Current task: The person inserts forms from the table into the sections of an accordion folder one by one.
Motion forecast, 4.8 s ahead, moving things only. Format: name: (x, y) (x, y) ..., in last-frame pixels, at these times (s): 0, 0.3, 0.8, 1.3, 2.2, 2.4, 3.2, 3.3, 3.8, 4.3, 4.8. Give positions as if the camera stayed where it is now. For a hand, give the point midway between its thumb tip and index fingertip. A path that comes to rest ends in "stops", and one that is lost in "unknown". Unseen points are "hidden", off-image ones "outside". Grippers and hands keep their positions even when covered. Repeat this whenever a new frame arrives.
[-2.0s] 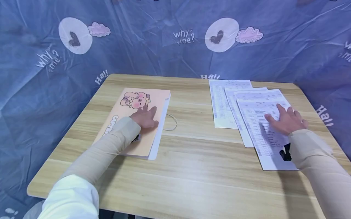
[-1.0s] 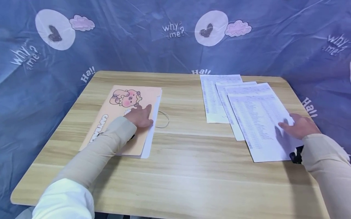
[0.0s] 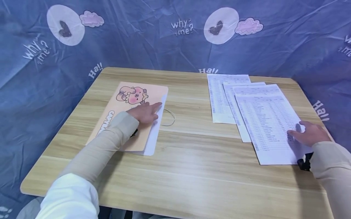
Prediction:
printed white paper form: (270, 123) (270, 123) (270, 123) (270, 123) (270, 124) (269, 124) (267, 122) (267, 122) (265, 120) (265, 118) (264, 116)
left hand: (161, 109) (162, 109) (159, 111) (160, 113) (159, 111) (158, 109) (153, 102) (153, 102) (149, 97) (144, 92) (143, 91)
right hand: (303, 127) (303, 127) (303, 127) (303, 126) (303, 127) (304, 127) (304, 122) (304, 121) (303, 119) (302, 117) (301, 114)

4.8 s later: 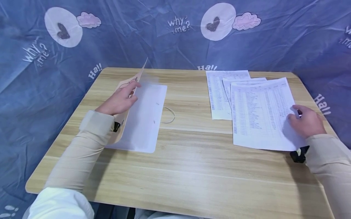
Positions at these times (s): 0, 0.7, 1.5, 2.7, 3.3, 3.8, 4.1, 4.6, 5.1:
printed white paper form: (263, 113) (260, 110) (254, 110) (254, 101) (251, 99) (243, 99) (238, 99) (230, 99) (223, 100)
left hand: (140, 90) (138, 88) (135, 86) (130, 83) (129, 84) (129, 83) (129, 83) stops
right hand: (300, 110) (295, 107) (287, 107) (289, 100) (285, 99) (277, 99) (271, 99) (261, 98) (254, 99)

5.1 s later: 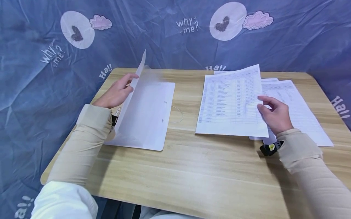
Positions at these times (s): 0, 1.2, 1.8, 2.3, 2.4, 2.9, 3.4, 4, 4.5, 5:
printed white paper form: (231, 102) (216, 104) (209, 104) (200, 107) (199, 107) (196, 108) (197, 106) (198, 103) (197, 104) (194, 105)
right hand: (264, 100) (246, 100) (238, 99) (228, 100) (226, 100) (223, 101) (224, 100) (225, 98) (226, 98) (221, 98)

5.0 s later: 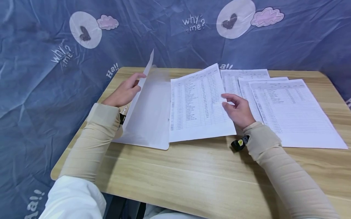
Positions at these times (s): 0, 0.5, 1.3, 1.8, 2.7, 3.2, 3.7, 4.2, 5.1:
printed white paper form: (199, 105) (198, 104) (199, 104) (200, 104) (199, 103) (194, 104) (191, 104) (187, 105) (177, 106)
right hand: (226, 99) (226, 98) (227, 98) (227, 97) (227, 97) (222, 98) (220, 97) (214, 100) (203, 102)

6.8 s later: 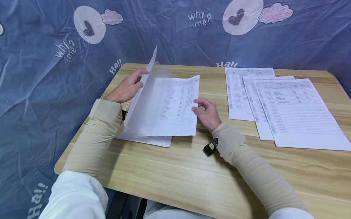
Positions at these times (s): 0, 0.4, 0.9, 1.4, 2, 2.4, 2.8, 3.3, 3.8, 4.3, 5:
printed white paper form: (172, 106) (169, 106) (165, 106) (160, 106) (157, 107) (155, 107) (153, 107) (153, 108) (151, 107) stops
right hand: (196, 104) (194, 104) (190, 104) (183, 105) (179, 105) (176, 105) (172, 106) (172, 106) (170, 105) (169, 104) (167, 103)

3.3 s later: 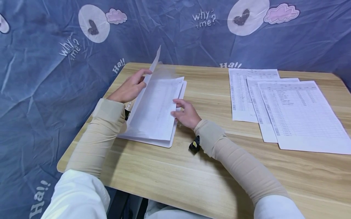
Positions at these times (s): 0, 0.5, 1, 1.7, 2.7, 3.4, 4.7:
right hand: (175, 106) (173, 105) (172, 104) (170, 103) (206, 99) (255, 98) (303, 107)

